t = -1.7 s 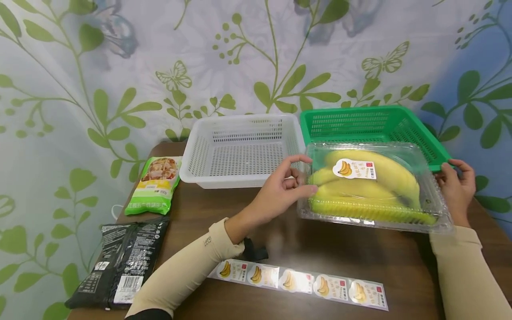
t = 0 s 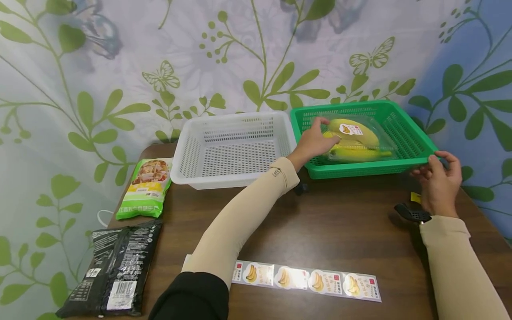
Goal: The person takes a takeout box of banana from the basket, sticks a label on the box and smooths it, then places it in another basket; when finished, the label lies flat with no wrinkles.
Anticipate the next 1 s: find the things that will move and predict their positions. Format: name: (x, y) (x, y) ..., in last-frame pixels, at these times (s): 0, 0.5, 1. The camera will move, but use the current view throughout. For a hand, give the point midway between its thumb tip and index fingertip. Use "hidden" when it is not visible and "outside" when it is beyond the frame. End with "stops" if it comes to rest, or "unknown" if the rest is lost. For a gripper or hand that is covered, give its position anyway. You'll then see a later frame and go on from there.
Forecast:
left hand: (339, 130) (334, 142) (333, 125)

